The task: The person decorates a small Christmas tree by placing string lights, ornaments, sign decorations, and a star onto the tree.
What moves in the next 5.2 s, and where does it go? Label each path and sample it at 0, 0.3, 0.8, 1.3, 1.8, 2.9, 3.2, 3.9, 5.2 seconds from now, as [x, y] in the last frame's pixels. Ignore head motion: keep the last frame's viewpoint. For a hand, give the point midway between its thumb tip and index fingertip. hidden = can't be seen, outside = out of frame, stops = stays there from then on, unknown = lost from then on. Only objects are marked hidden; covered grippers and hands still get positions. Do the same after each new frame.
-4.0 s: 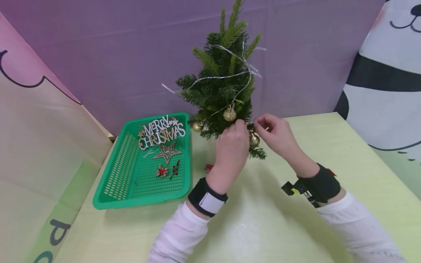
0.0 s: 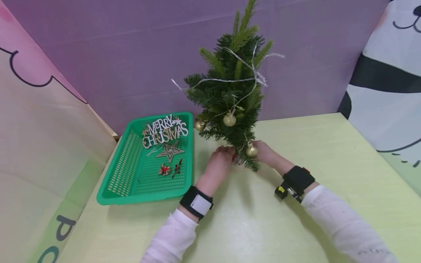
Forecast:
red and gold bow ornament: [164, 170] [164, 170] [164, 170] [164, 170] [164, 170] [164, 170] [164, 170] [165, 171] [216, 142]
left hand: [232, 155] [233, 154] [231, 155] [229, 177] [241, 182] [174, 149] [167, 159] [166, 172] [214, 139]
right hand: [252, 151] [246, 151] [246, 152] [246, 156] [244, 156] [245, 160] [242, 160] [245, 159] [237, 142]

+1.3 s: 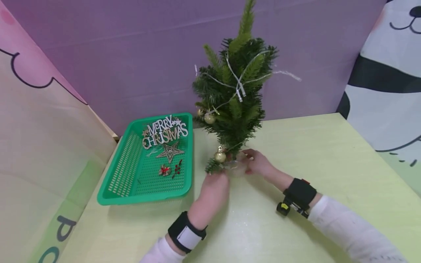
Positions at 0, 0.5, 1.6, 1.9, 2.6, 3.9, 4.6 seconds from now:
red and gold bow ornament: [165, 170] [165, 170] [165, 170] [165, 170] [166, 171] [215, 143] [248, 121]
left hand: [228, 177] [240, 182] [174, 149] [167, 160] [166, 172] [213, 139] [240, 128]
right hand: [245, 156] [244, 157] [245, 160] [242, 160] [244, 159] [236, 142] [253, 122]

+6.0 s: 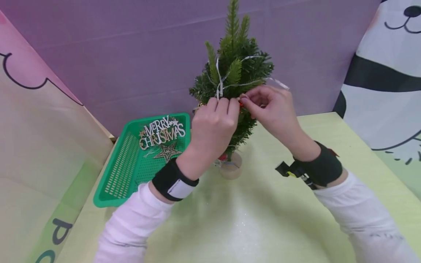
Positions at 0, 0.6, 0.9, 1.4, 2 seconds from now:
left hand: [236, 100] [235, 106] [234, 109] [231, 110] [227, 109]
right hand: [244, 100] [248, 104] stops

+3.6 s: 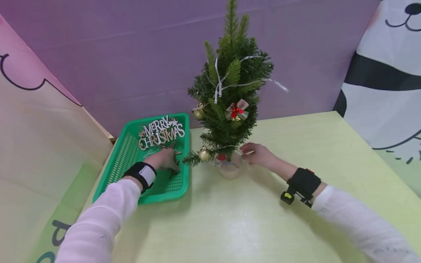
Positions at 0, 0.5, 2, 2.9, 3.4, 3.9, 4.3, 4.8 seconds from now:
red berry sprig: [174, 170] [172, 170] [219, 139] hidden hidden hidden [212, 126] [212, 126]
left hand: [179, 168] [179, 170] [228, 136] [242, 133] [240, 132] [242, 132] [245, 150] [233, 178]

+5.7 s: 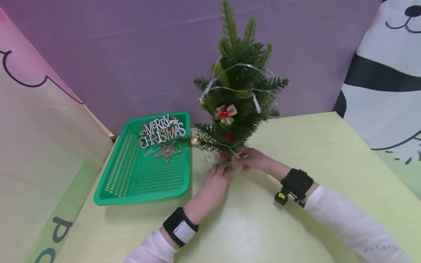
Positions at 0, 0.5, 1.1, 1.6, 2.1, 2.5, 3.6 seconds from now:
left hand: [231, 176] [228, 170] [227, 164] [226, 162] [224, 170] [181, 124] [166, 129]
right hand: [236, 156] [240, 158] [239, 163] [237, 166] [237, 164] [248, 160] [254, 161]

